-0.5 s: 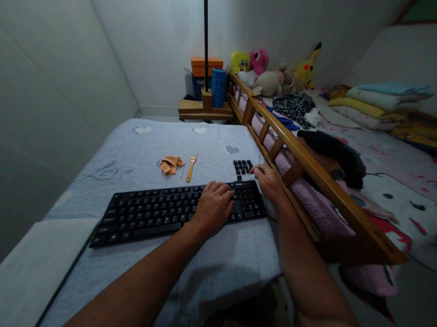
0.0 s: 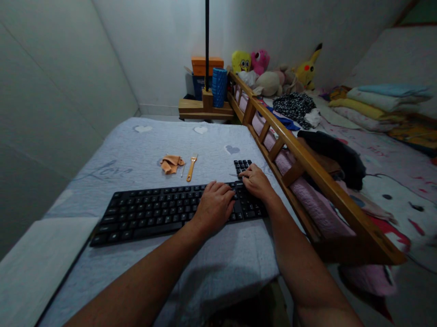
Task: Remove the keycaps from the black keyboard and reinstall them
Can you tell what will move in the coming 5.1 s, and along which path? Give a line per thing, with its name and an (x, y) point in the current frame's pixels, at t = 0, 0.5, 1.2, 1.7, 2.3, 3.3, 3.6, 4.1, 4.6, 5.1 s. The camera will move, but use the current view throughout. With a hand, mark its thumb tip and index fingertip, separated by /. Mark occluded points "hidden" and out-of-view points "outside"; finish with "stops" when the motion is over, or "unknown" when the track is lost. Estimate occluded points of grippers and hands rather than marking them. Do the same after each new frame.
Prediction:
black-handled wire keycap puller: (247, 174) (247, 174) (267, 197) (265, 204) (266, 206) (265, 200) (266, 202) (264, 198) (261, 191) (258, 193)
left hand: (234, 202)/(236, 197) (233, 201)/(236, 198) (237, 205)/(237, 195) (236, 204)/(237, 195) (237, 204)/(236, 195) (237, 205)/(237, 195) (237, 205)/(237, 195) (237, 205)/(237, 195) (237, 205)/(237, 195) (243, 207)/(242, 198)
right hand: (245, 177)/(238, 177) (245, 177)/(239, 176) (255, 197)/(258, 200) (255, 202)/(257, 207) (256, 203)/(257, 209) (255, 198)/(258, 205) (255, 206)/(255, 204) (254, 203)/(254, 203) (253, 200)/(254, 200) (247, 198)/(246, 197)

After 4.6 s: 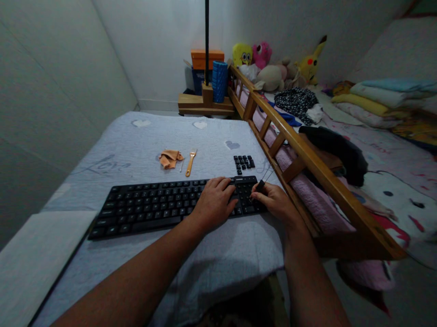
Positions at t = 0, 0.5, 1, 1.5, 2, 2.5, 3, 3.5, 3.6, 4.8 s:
black-handled wire keycap puller: (260, 186) (257, 188) (255, 192) (257, 191) (252, 189) (262, 167) (254, 166) (254, 167) (254, 167) (270, 193)
black keycap: hidden hidden hidden (242, 190) (237, 190) (251, 170) (246, 172) stops
right hand: (253, 195)/(253, 195) (247, 193)/(246, 192) (246, 192)/(244, 196) (250, 188)/(247, 193) (239, 190)/(239, 189) (249, 170)/(252, 174) (247, 171)/(246, 176) (246, 171)/(247, 173) (246, 170)/(246, 173) (267, 182)/(263, 189)

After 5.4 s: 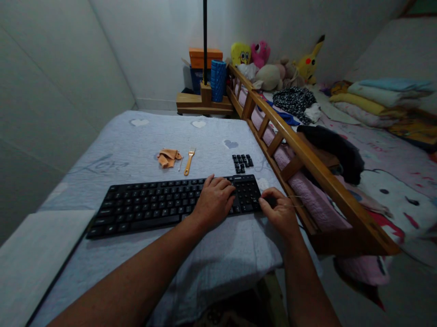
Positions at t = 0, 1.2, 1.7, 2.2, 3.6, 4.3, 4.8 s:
black-handled wire keycap puller: (271, 200) (267, 192) (267, 194) (267, 188) (259, 192) (257, 185) (260, 163)
black keycap: hidden hidden hidden hidden (243, 194) (241, 188) (249, 169)
left hand: (234, 197)/(236, 192) (234, 197)/(236, 193) (237, 199)/(238, 193) (242, 208)/(241, 194) (240, 199)/(240, 196) (240, 196)/(242, 189) (238, 195)/(241, 192)
right hand: (261, 199)/(262, 202) (260, 193)/(259, 196) (258, 199)/(256, 197) (258, 196)/(256, 197) (248, 194)/(248, 195) (243, 189)/(242, 187) (251, 168)/(252, 167)

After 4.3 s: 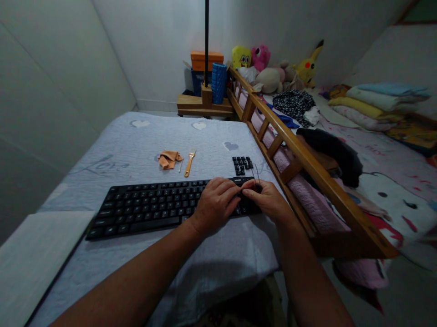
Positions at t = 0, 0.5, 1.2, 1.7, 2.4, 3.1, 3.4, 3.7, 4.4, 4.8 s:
black-handled wire keycap puller: (257, 187) (261, 165) (256, 166) (256, 166) (259, 168) (267, 197) (266, 204) (264, 212) (261, 215) (262, 211)
black keycap: (241, 190) (250, 171) stops
left hand: (240, 198)/(242, 191) (238, 197)/(242, 194) (238, 197)/(241, 196) (238, 198)/(241, 196) (233, 196)/(232, 184) (227, 192)/(223, 186) stops
right hand: (243, 191)/(243, 189) (251, 170)/(252, 169) (248, 172)/(249, 171) (249, 171)/(250, 171) (251, 170)/(253, 172) (263, 191)/(260, 195) (256, 205)/(255, 203) (253, 212)/(252, 212) stops

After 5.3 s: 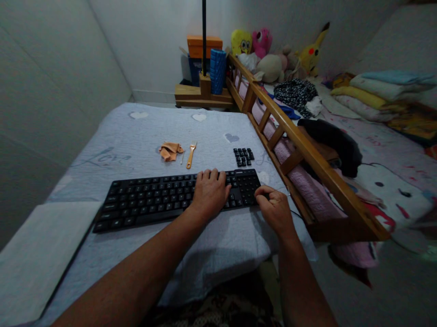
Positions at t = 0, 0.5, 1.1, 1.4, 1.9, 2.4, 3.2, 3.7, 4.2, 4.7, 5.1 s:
black-handled wire keycap puller: (266, 195) (268, 196) (261, 190) (264, 194) (256, 192) (260, 196) (261, 192) (257, 198) (259, 199) (259, 190) (262, 185)
right hand: (259, 197)/(255, 201) (260, 198)/(256, 201) (255, 194)/(252, 197) (256, 196)/(254, 197) (249, 196)/(248, 197) (251, 201)/(249, 202) (252, 198)/(252, 198) (250, 203)/(247, 202) (252, 202)/(248, 200) (251, 198)/(249, 198) (252, 192)/(252, 193)

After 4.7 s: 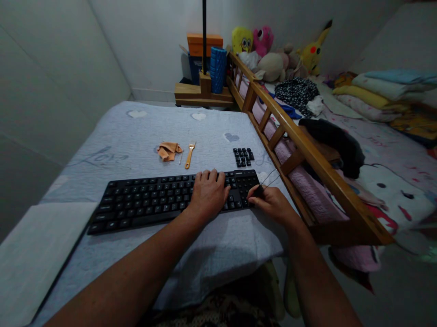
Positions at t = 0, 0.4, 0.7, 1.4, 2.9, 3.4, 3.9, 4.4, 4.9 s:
black-handled wire keycap puller: (259, 191) (262, 186) (258, 185) (265, 186) (258, 164) (262, 167) (254, 168) stops
black keycap: hidden hidden (244, 191) (247, 188) (249, 166) (250, 167) (242, 170) stops
left hand: (228, 186)/(224, 178) (228, 187)/(224, 180) (237, 192)/(236, 180) (242, 198)/(240, 196) (226, 186)/(219, 180) (227, 187)/(219, 183) stops
right hand: (251, 199)/(249, 199) (251, 193)/(251, 194) (248, 190)/(247, 191) (252, 179)/(247, 190) (250, 168)/(247, 165) (254, 170)/(252, 166) (246, 171)/(243, 168) stops

